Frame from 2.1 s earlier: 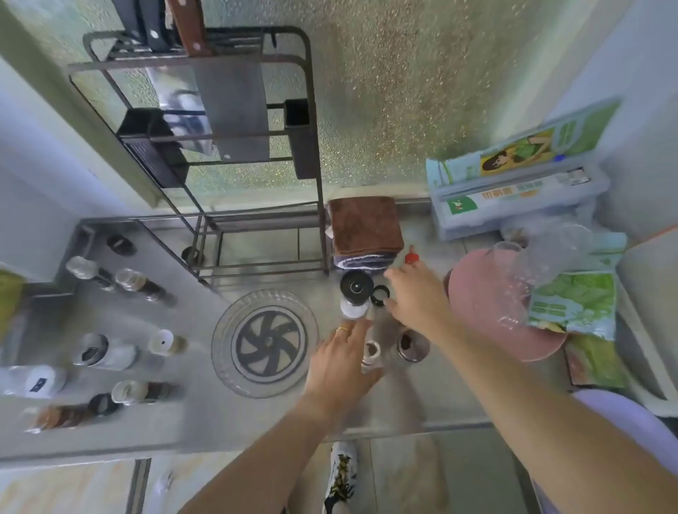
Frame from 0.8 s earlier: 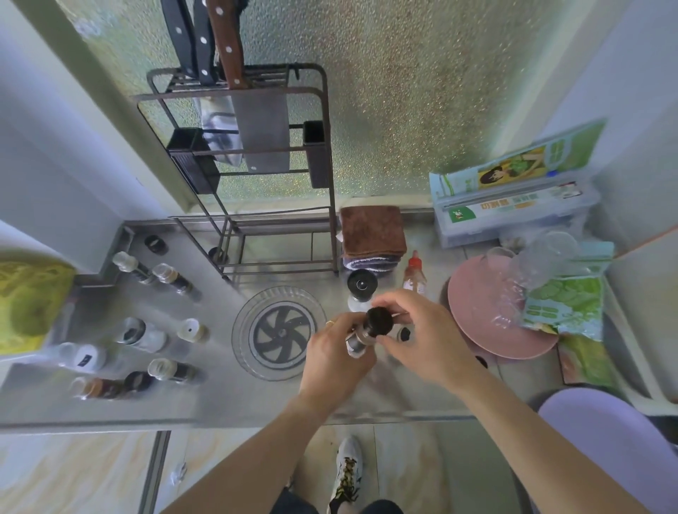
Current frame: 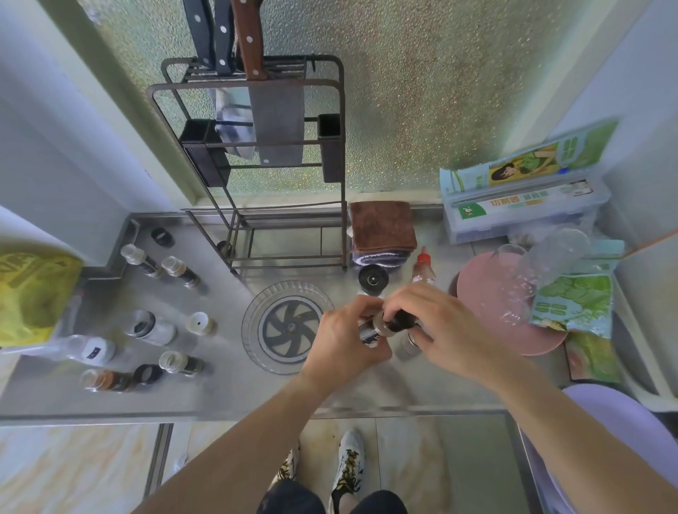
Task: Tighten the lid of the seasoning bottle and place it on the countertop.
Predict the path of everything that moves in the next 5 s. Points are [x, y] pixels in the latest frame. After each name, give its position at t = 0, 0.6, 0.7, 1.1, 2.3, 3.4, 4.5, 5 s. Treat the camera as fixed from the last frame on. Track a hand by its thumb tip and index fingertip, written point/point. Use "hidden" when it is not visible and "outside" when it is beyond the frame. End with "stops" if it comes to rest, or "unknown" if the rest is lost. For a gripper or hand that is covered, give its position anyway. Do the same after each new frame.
small glass spice jar with dark label: [373, 330] [367, 330] [366, 331] [364, 333] [362, 344] [367, 334] stops
black screw cap: [400, 319] [393, 322] [393, 323] [388, 326] [369, 333] [371, 326] stops
small glass jar of greenish spice: [181, 364] [181, 364] [181, 364] [181, 364] [181, 364] [181, 364] [172, 366] [170, 355]
black screw cap: [482, 357] [482, 357] [482, 357] [482, 357] [482, 357] [450, 356] [167, 355] [174, 349]
left hand: [383, 343]/[384, 307] [377, 345]/[379, 309] [378, 347]/[379, 310] [374, 347]/[374, 311] [366, 346]/[374, 324] [361, 345]/[344, 314] [175, 369]/[166, 353] [175, 363]/[171, 344]
right hand: [417, 331]/[391, 318] [385, 335]/[385, 314] [375, 326]/[394, 320] [375, 340]/[381, 309] [366, 344]/[377, 310] [443, 370]/[452, 351] [146, 368]/[153, 348] [165, 359]/[150, 336]

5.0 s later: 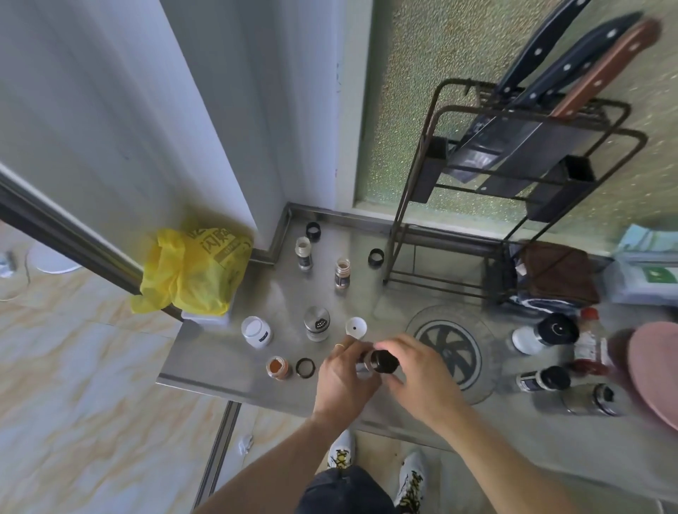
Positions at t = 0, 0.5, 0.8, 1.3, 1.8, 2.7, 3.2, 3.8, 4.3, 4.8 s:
black screw cap: [383, 361] [395, 361] [390, 362] [398, 358] [381, 360] [376, 362] stops
small glass jar of orange spice: [278, 368] [278, 368] [278, 368] [278, 368] [278, 368] [278, 369] [280, 370] [305, 360] [326, 360] [329, 369]
black screw cap: [305, 368] [305, 368] [305, 368] [305, 368] [305, 368] [305, 368] [299, 366] [327, 331] [348, 351] [353, 361]
left hand: [377, 374]/[374, 354] [388, 376]/[387, 352] [382, 372]/[384, 356] [384, 372]/[387, 353] [372, 372]/[376, 355] [286, 393]/[288, 382] [287, 372]/[276, 357] [312, 367]/[312, 345] [335, 369]/[340, 345] [341, 377]/[347, 356]
right hand: [384, 372]/[373, 346] [374, 361]/[396, 351] [394, 374]/[379, 360] [377, 353]/[401, 352] [366, 361]/[377, 346] [340, 373]/[349, 347] [307, 385]/[302, 370] [320, 347]/[332, 325] [334, 357]/[349, 351] [336, 364]/[354, 357]

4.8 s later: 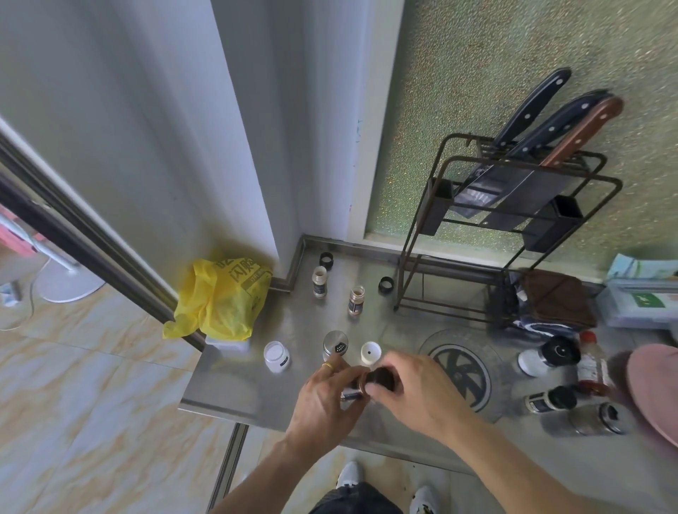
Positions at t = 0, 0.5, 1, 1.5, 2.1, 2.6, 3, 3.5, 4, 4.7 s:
small glass jar of orange spice: [355, 389] [349, 390] [342, 391] [331, 388] [337, 393] stops
black screw cap: [380, 379] [375, 382] [364, 381] [341, 376] [340, 387] stops
clear bottle of white seasoning: [276, 356] [276, 356] [276, 356] [276, 356] [276, 356] [281, 354] [305, 323] [402, 308] [422, 313] [411, 313]
cream plastic lid: [371, 352] [371, 352] [371, 352] [371, 352] [371, 352] [365, 353] [385, 302] [435, 278] [470, 296] [455, 297]
left hand: [368, 396]/[373, 375] [362, 398]/[366, 376] [352, 398]/[355, 375] [332, 388]/[339, 375] [304, 400]/[309, 371] [289, 363]/[285, 338] [322, 334]/[305, 309] [430, 325]/[423, 280] [460, 337]/[445, 288] [443, 334]/[436, 288]
right hand: [367, 382]/[382, 375] [359, 382]/[382, 377] [346, 376]/[373, 374] [324, 375]/[343, 363] [370, 348]/[373, 339] [374, 353]/[366, 338] [368, 308]/[371, 290] [438, 298]/[426, 252] [486, 314]/[460, 288] [447, 328]/[436, 278]

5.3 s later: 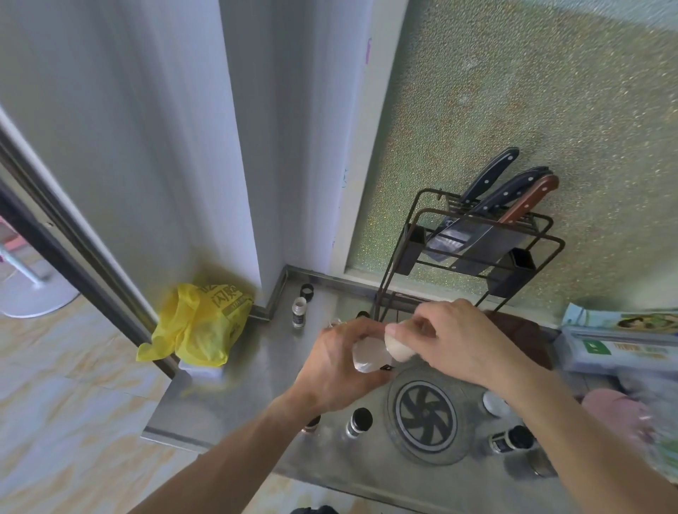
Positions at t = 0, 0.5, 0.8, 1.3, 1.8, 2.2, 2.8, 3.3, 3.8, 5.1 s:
clear bottle of white seasoning: [371, 354] [358, 355] [361, 378] [360, 388] stops
cream plastic lid: [400, 342] [377, 333] [375, 345] [372, 362] [369, 376] stops
small glass jar of brown spice: [332, 330] [332, 330] [332, 330] [333, 327] [332, 332] [330, 315] [383, 339] [403, 357] [403, 362] [391, 356]
black screw cap: [362, 316] [362, 316] [362, 316] [362, 316] [359, 301] [355, 284] [417, 318] [447, 344] [445, 353] [399, 346]
left hand: [397, 371]/[389, 331] [382, 363]/[366, 328] [327, 347]/[324, 326] [337, 334]/[335, 308] [335, 328]/[333, 320] [335, 317]/[333, 304] [407, 345]/[406, 322] [428, 370]/[435, 341] [432, 378]/[436, 346] [335, 354]/[339, 337]
right hand: [389, 334]/[413, 331] [360, 342]/[371, 323] [371, 368]/[368, 356] [353, 339]/[353, 328] [360, 321]/[356, 310] [347, 293]/[350, 278] [412, 335]/[396, 296] [424, 353]/[434, 324] [427, 368]/[431, 324] [393, 351]/[398, 339]

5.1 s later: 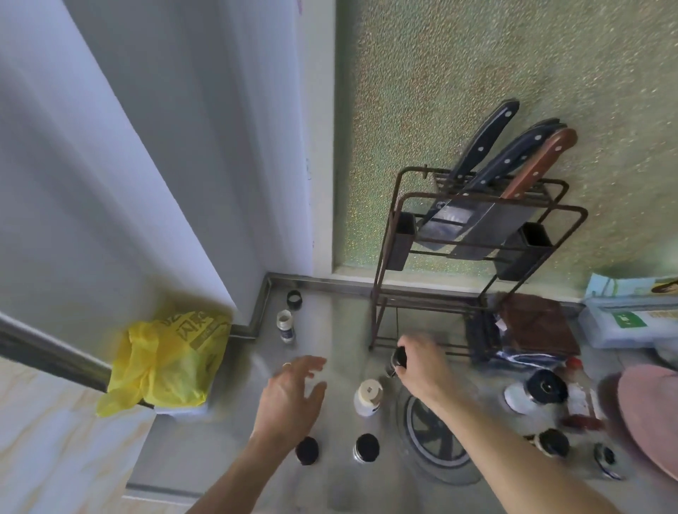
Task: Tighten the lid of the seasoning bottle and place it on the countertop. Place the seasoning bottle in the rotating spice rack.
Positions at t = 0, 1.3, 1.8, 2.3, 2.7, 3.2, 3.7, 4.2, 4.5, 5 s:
small glass jar of tan spice: [285, 325] [288, 328] [312, 310] [404, 340] [432, 381] [432, 399] [427, 397] [430, 426] [512, 505] [510, 492]
black screw cap: [293, 300] hidden [327, 269] [470, 319] [493, 378] [488, 398] [486, 403] [474, 424] [532, 504] [526, 490]
left hand: [323, 382]/[325, 361] [292, 328]/[286, 322] [327, 321]/[316, 302] [454, 371]/[444, 329] [480, 419]/[466, 381] [476, 446]/[463, 402] [472, 440]/[464, 392] [428, 446]/[423, 383] [404, 475]/[400, 432] [372, 464]/[382, 446]
right hand: [394, 364]/[399, 348] [302, 308]/[294, 300] [318, 285]/[333, 261] [486, 350]/[430, 282] [490, 421]/[467, 352] [476, 432]/[475, 365] [471, 450]/[454, 372] [452, 437]/[460, 408] [519, 509]/[527, 488] outside/[526, 486]

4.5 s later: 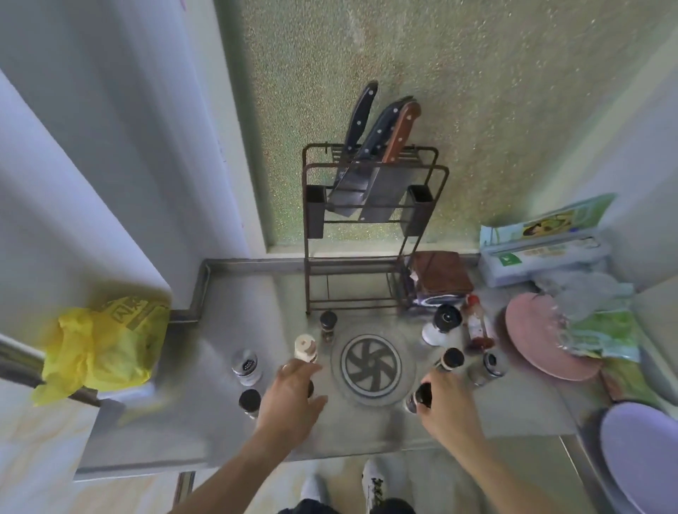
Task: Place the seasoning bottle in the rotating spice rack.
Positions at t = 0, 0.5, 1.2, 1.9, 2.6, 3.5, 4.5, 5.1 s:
clear bottle of white seasoning: [307, 356] [307, 356] [310, 355] [322, 344] [358, 338] stops
cream plastic lid: [305, 346] [305, 346] [308, 344] [316, 339] [357, 325] [362, 322] stops
salt grinder with black top: [442, 324] [442, 324] [440, 320] [390, 317] [386, 323] [391, 327] stops
sauce bottle with red nozzle: [477, 323] [477, 323] [477, 323] [477, 323] [477, 323] [476, 319] [489, 300] [373, 373]
glass shaker with steel lid: [487, 368] [487, 368] [487, 368] [487, 368] [487, 368] [487, 370] [414, 323] [346, 345]
left hand: [325, 393]/[322, 362] [307, 399]/[315, 384] [330, 349]/[312, 336] [328, 345]/[325, 324] [361, 335]/[359, 315] [503, 364]/[501, 336] [437, 326]/[436, 292] [359, 348]/[352, 331]
right hand: [416, 402]/[422, 385] [425, 418]/[432, 393] [439, 325]/[445, 305] [390, 327]/[392, 303] [389, 332]/[391, 294] [473, 314]/[488, 320] [484, 306]/[497, 293] [364, 381]/[377, 359]

